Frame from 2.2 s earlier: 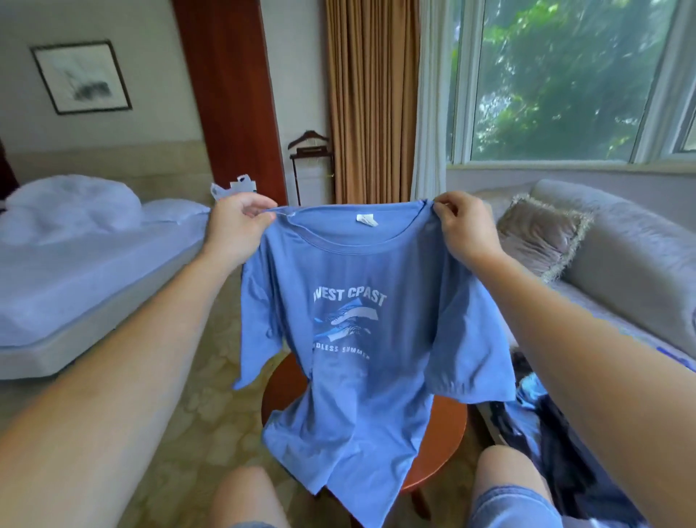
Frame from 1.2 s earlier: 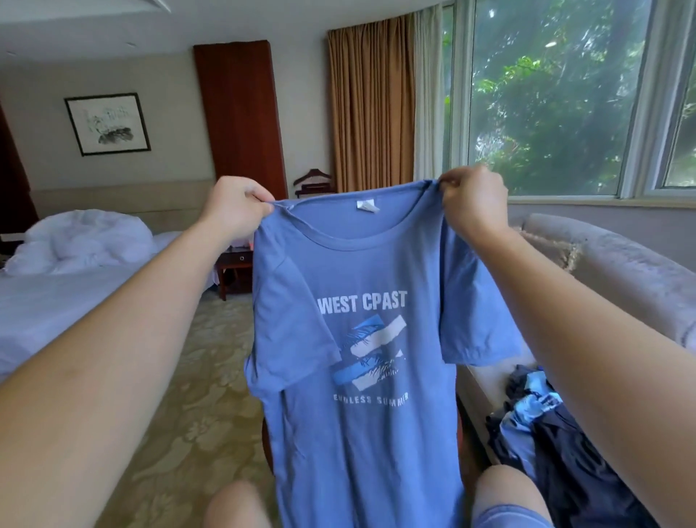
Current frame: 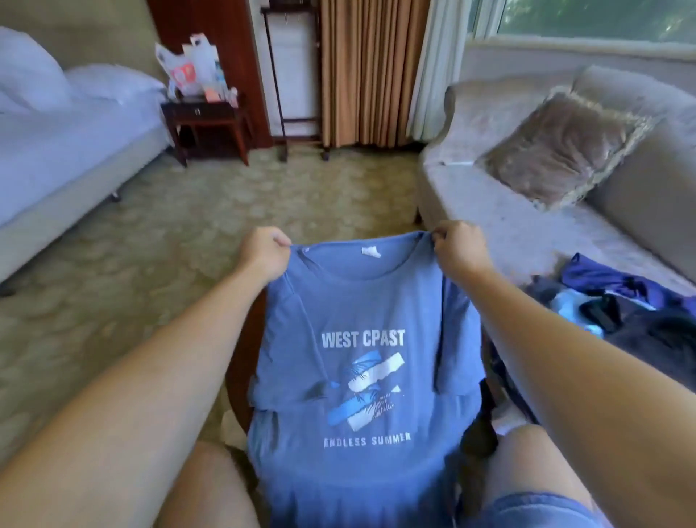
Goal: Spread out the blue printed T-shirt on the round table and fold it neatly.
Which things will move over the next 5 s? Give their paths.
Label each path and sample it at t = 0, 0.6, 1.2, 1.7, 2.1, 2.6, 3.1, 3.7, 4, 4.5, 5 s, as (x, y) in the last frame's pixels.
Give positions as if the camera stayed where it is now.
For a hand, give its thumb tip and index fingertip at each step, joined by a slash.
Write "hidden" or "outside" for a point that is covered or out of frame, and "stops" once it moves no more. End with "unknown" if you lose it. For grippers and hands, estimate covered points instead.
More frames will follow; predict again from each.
blue printed T-shirt: (364, 392) (360, 390) (358, 381) (357, 370) (361, 371) (360, 370) (362, 371) (362, 373) (349, 375) (340, 372) (352, 373)
left hand: (282, 252)/(292, 249) (303, 277)/(296, 264) (311, 334)/(299, 308) (317, 325)/(301, 296) (293, 329)/(292, 337) (230, 293)/(216, 284) (218, 328)/(201, 301) (316, 330)/(299, 308) (308, 330)/(288, 305) (326, 326)/(305, 296) (384, 330)/(368, 304)
right hand: (438, 237)/(432, 240) (373, 285)/(378, 263) (342, 315)/(353, 295) (341, 322)/(354, 300) (347, 331)/(360, 308) (345, 329)/(359, 306) (346, 330)/(360, 307) (346, 330)/(359, 306) (343, 335)/(355, 311) (456, 309)/(474, 305) (469, 296)/(480, 287)

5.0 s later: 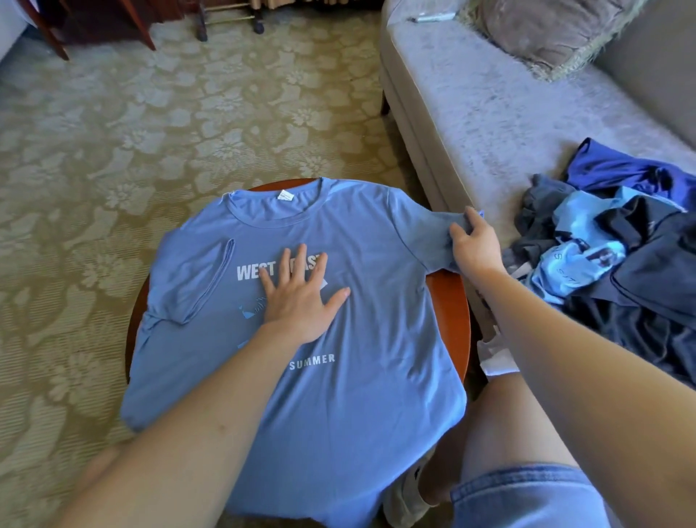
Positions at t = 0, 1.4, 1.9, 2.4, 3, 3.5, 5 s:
blue printed T-shirt: (310, 343) (312, 346) (318, 369) (312, 365) (307, 284) (309, 286) (329, 505)
left hand: (345, 285)/(320, 250) (196, 363)/(146, 331) (183, 463)/(149, 406) (173, 386)/(167, 379) (206, 352)/(167, 323) (191, 351)/(187, 358) (63, 487)/(67, 501)
right hand: (454, 224)/(467, 208) (437, 326)/(469, 289) (473, 388)/(475, 353) (450, 311)/(437, 302) (442, 291)/(446, 301) (449, 288)/(447, 290) (548, 414)/(560, 453)

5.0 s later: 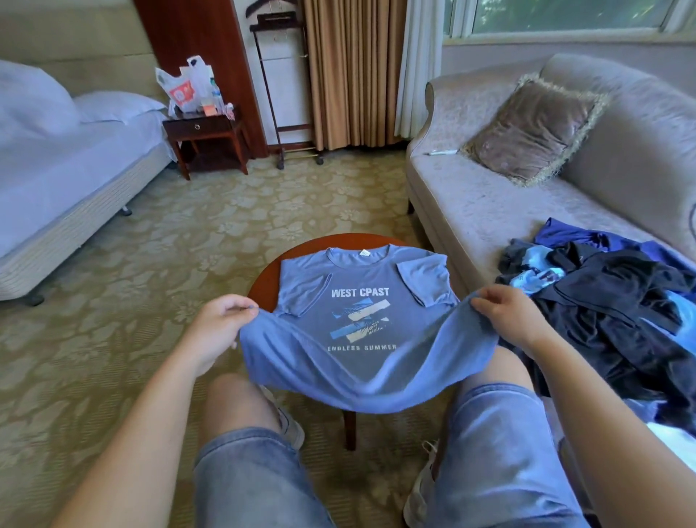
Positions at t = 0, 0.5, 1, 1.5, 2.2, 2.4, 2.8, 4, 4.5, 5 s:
blue printed T-shirt: (367, 332) (364, 304) (360, 314) (357, 312) (350, 318) (348, 320) (338, 303) (371, 293) (373, 309) (372, 312)
left hand: (255, 309)/(259, 310) (263, 233)/(263, 229) (295, 268)/(271, 256) (291, 288)/(272, 275) (276, 304)/(259, 287) (270, 308)/(268, 291) (281, 266)/(281, 240) (327, 295)/(314, 276) (325, 297)/(304, 295) (314, 303)/(314, 298)
right hand: (475, 302)/(478, 313) (461, 230)/(461, 235) (408, 256)/(419, 250) (401, 282)/(411, 269) (378, 297)/(388, 280) (373, 304)/(382, 286) (369, 299)/(374, 288) (379, 300)/(384, 307) (414, 277)/(441, 272) (422, 279)/(427, 285)

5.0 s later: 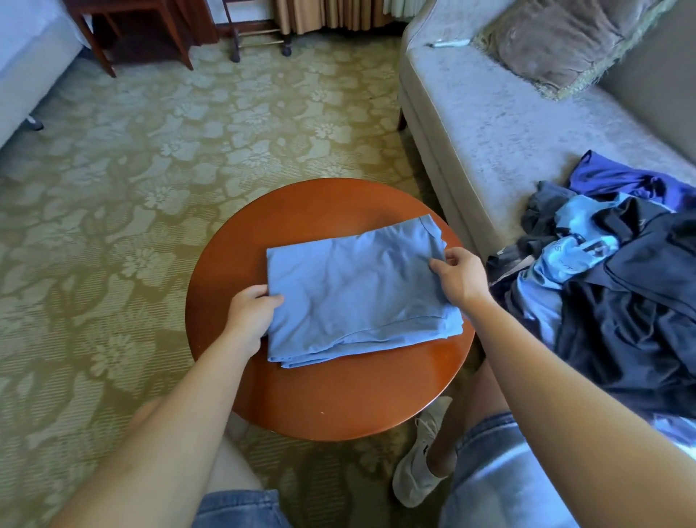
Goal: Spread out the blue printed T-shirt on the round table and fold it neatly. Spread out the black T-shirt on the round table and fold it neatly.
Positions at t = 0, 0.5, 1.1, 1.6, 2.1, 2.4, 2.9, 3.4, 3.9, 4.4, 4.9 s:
blue printed T-shirt: (361, 291) (503, 309) outside outside outside outside outside outside hidden hidden hidden
black T-shirt: (631, 305) (631, 305) (631, 305) (631, 305) (631, 305) (631, 305) (668, 301) outside (688, 226) (316, 319) (326, 301)
left hand: (283, 298)/(283, 289) (412, 279)/(421, 261) outside outside (578, 298)/(568, 281) (544, 274)/(532, 256) (652, 288)/(645, 242) outside outside (173, 127)/(144, 112) (288, 326)/(280, 297)
right hand: (432, 260)/(438, 269) (653, 321)/(667, 327) unknown

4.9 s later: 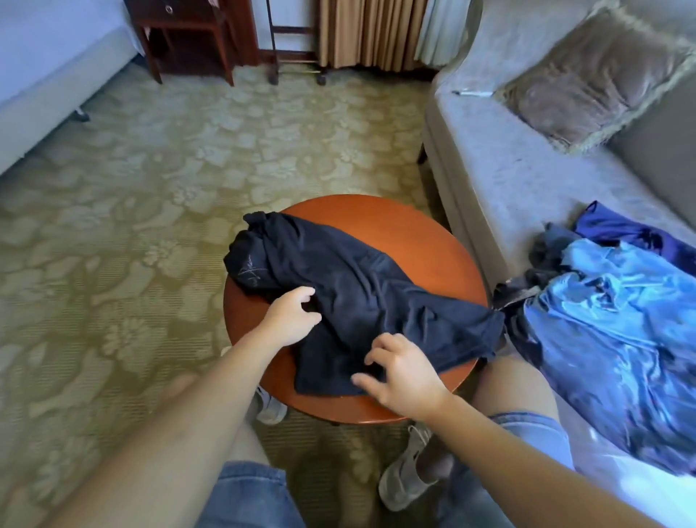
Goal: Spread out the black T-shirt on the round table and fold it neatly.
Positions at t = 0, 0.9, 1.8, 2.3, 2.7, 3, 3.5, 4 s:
black T-shirt: (353, 299) (365, 290) (338, 290) (334, 284) (347, 298) (349, 297) (362, 307) (361, 298)
left hand: (318, 316)/(311, 291) (355, 291)/(362, 288) (242, 218)/(248, 206) (393, 324)/(405, 318) (354, 289)/(348, 298) (348, 280)/(345, 291) (317, 266)/(322, 257) (237, 264)/(249, 268)
right hand: (352, 376)/(365, 366) (384, 300)/(390, 321) (390, 318)/(381, 326) (395, 307)/(384, 308) (405, 339)/(405, 335) (419, 351)/(419, 353) (465, 317)/(461, 322) (516, 279)/(505, 267)

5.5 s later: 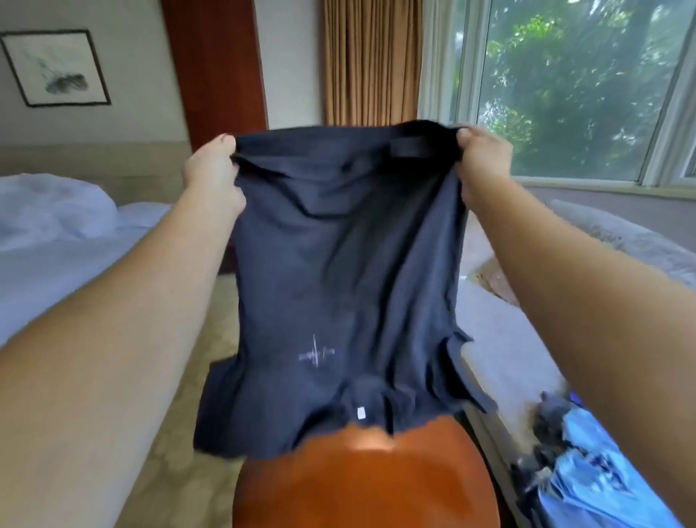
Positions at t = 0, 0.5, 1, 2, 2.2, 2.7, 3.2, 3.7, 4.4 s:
black T-shirt: (343, 288) (416, 355) (492, 424) (388, 455) (377, 455) (357, 509) (359, 506) (374, 512) (371, 508)

